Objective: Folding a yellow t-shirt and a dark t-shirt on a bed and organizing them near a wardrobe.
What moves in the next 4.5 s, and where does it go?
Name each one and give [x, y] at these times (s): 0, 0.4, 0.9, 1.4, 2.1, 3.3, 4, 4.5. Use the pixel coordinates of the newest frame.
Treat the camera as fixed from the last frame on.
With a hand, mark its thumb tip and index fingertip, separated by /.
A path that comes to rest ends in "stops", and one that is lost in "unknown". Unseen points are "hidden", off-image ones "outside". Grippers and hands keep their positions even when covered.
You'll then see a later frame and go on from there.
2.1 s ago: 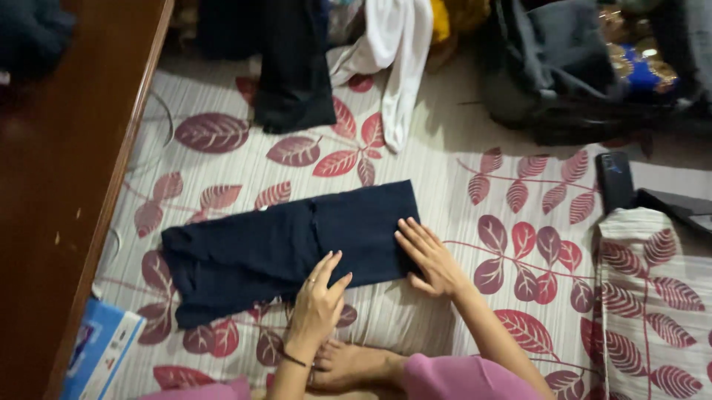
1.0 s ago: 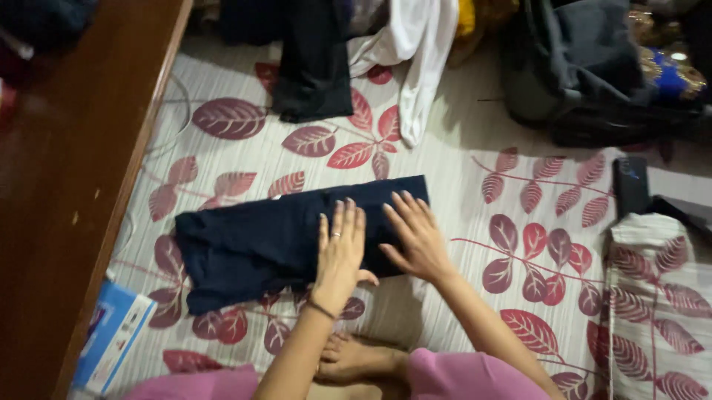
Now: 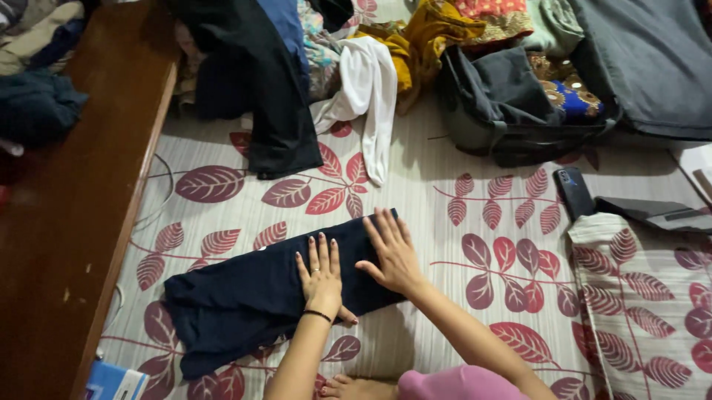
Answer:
navy t-shirt with red collar: [284, 292] [284, 292] [301, 280] [341, 261] [300, 271] [300, 272] [309, 272] [296, 269]
left hand: [349, 325]/[330, 239] [344, 324]/[330, 239] [356, 323]/[329, 245] [264, 295]/[263, 283] [282, 276]/[271, 273] [296, 284]/[257, 253] [304, 292]/[263, 260] [249, 287]/[288, 278]
right hand: [355, 263]/[368, 216] [368, 251]/[386, 214] [392, 247]/[407, 228] [428, 228]/[428, 205] [281, 299]/[277, 265] [316, 274]/[317, 229] [354, 256]/[369, 233] [328, 267]/[329, 248]

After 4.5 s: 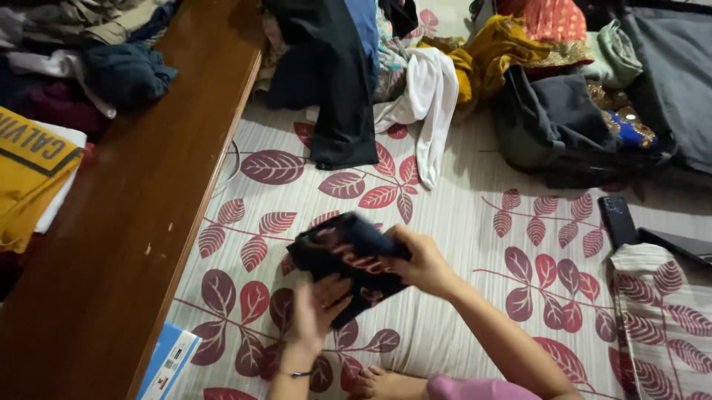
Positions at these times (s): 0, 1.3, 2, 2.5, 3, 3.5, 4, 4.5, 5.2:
navy t-shirt with red collar: [349, 264] [319, 270] [320, 269] [319, 269] [313, 271] [314, 272] [316, 265] [315, 260] [318, 266]
left hand: [301, 278]/[335, 275] [262, 285]/[253, 270] [280, 233]/[278, 222] [276, 232]/[261, 212] [324, 252]/[306, 223] [272, 261]/[262, 248] [251, 289]/[243, 284] [268, 257]/[246, 255] [293, 247]/[284, 233]
right hand: [386, 265]/[387, 247] [363, 349]/[343, 316] [367, 272]/[360, 245] [371, 274]/[363, 247] [367, 278]/[367, 242] [361, 283]/[357, 255] [348, 320]/[344, 270] [352, 304]/[342, 271] [330, 301]/[326, 252]

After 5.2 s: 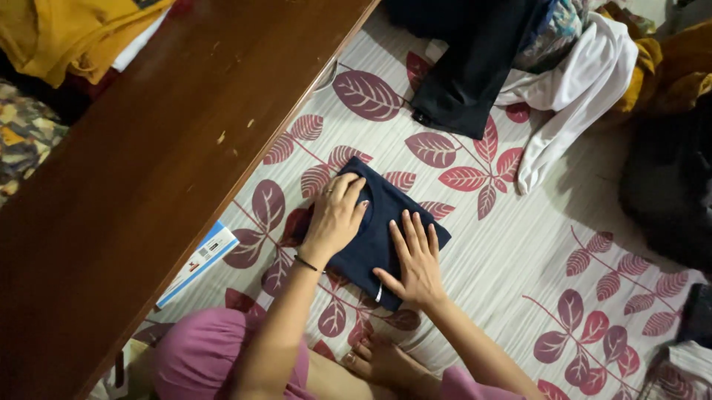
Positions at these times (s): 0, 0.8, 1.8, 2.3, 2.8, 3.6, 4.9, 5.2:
navy t-shirt with red collar: [380, 231] [374, 231] [381, 230] [376, 235] [364, 248] [366, 241] [406, 236] [402, 232]
left hand: [365, 200]/[363, 181] [308, 205]/[299, 196] [349, 185]/[355, 173] [364, 185]/[364, 170] [350, 218]/[341, 195] [376, 244]/[355, 200] [368, 203]/[349, 187] [383, 297]/[370, 293]
right hand: [374, 270]/[394, 220] [380, 269]/[397, 221] [386, 271]/[401, 225] [384, 276]/[409, 224] [391, 319]/[426, 260] [370, 319]/[377, 274] [461, 270]/[466, 263] [457, 274]/[459, 272]

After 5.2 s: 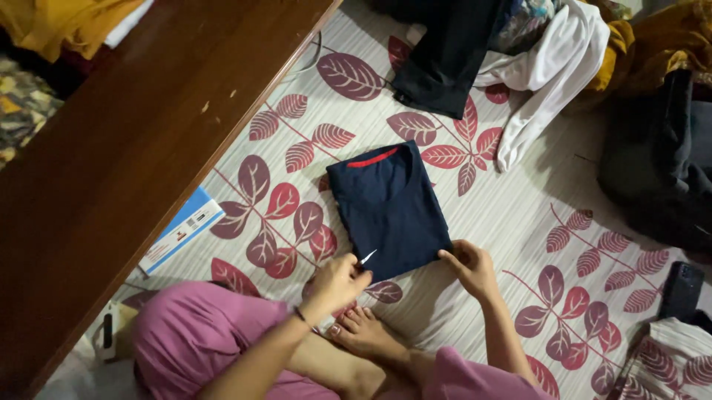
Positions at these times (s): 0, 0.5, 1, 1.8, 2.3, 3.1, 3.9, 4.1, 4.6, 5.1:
left hand: [369, 273]/[357, 270] [370, 272]/[360, 270] [375, 278]/[357, 280] [393, 266]/[371, 215] [389, 253]/[360, 199] [388, 236]/[346, 169] [383, 266]/[356, 191] [381, 266]/[357, 191] [391, 298]/[369, 219] [380, 297]/[380, 225]
right hand: [441, 253]/[445, 252] [449, 251]/[451, 249] [452, 251]/[457, 246] [411, 222]/[424, 184] [416, 212]/[429, 176] [384, 195]/[403, 145] [370, 236]/[389, 192] [371, 236]/[389, 194] [393, 241]/[413, 204] [411, 248]/[435, 211]

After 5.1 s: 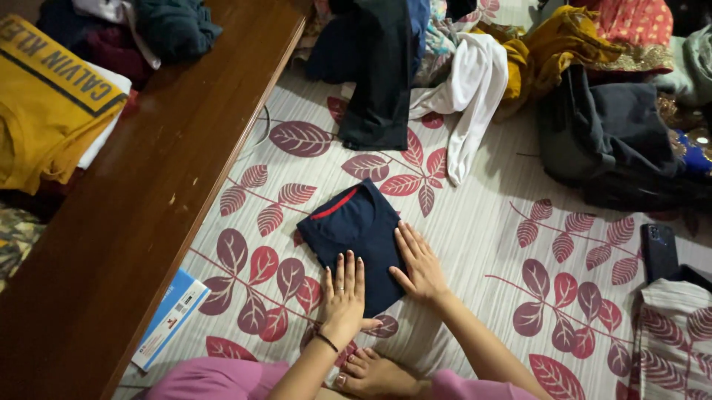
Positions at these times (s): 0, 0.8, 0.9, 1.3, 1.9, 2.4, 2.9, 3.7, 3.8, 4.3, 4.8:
navy t-shirt with red collar: [358, 244] [366, 247] [367, 245] [367, 246] [365, 241] [363, 245] [352, 246] [317, 265] [324, 262] [352, 264] [358, 264]
left hand: [380, 326]/[356, 257] [387, 333]/[371, 268] [386, 332]/[371, 269] [389, 333]/[372, 267] [385, 330]/[371, 266] [380, 316]/[371, 265] [371, 294]/[334, 258] [234, 265]/[271, 241] [216, 274]/[261, 234] [306, 254]/[292, 246] [309, 255]/[296, 246]
right hand: [389, 268]/[398, 228] [379, 290]/[384, 247] [380, 289]/[385, 245] [380, 288]/[384, 245] [394, 274]/[400, 233] [387, 319]/[385, 263] [398, 263]/[392, 238] [378, 301]/[349, 286] [389, 293]/[370, 277] [423, 273]/[400, 262] [410, 261]/[415, 245]

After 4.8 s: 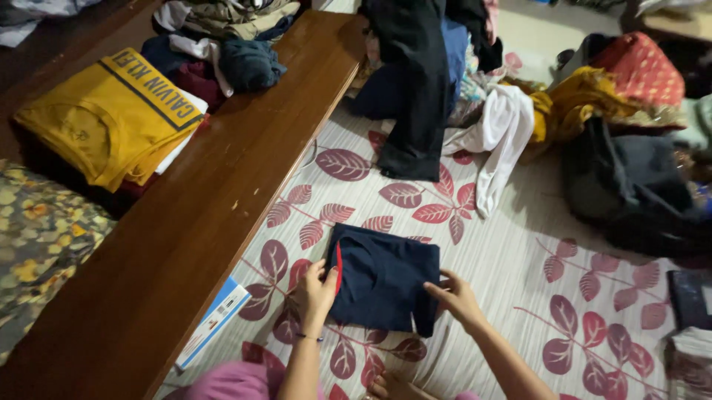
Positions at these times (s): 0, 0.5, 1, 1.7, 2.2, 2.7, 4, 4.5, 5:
navy t-shirt with red collar: [384, 279] [390, 278] [219, 179] [103, 82] [112, 111] stops
black pants: [421, 91] [421, 91] [421, 91] [421, 91] [421, 91] [421, 91] [425, 116] [426, 115] [418, 112]
left hand: [335, 269]/[323, 260] [342, 263]/[337, 251] [154, 195]/[154, 183] [146, 151]/[108, 112] [217, 187]/[183, 152] [365, 261]/[351, 228] [358, 236]/[357, 209] stops
right hand: [431, 283]/[437, 270] [441, 271]/[443, 255] [281, 156]/[272, 125] [140, 115]/[128, 79] [319, 124]/[307, 101] [430, 164]/[427, 147] [412, 266]/[421, 259] [410, 263]/[420, 255] [412, 195]/[446, 173]

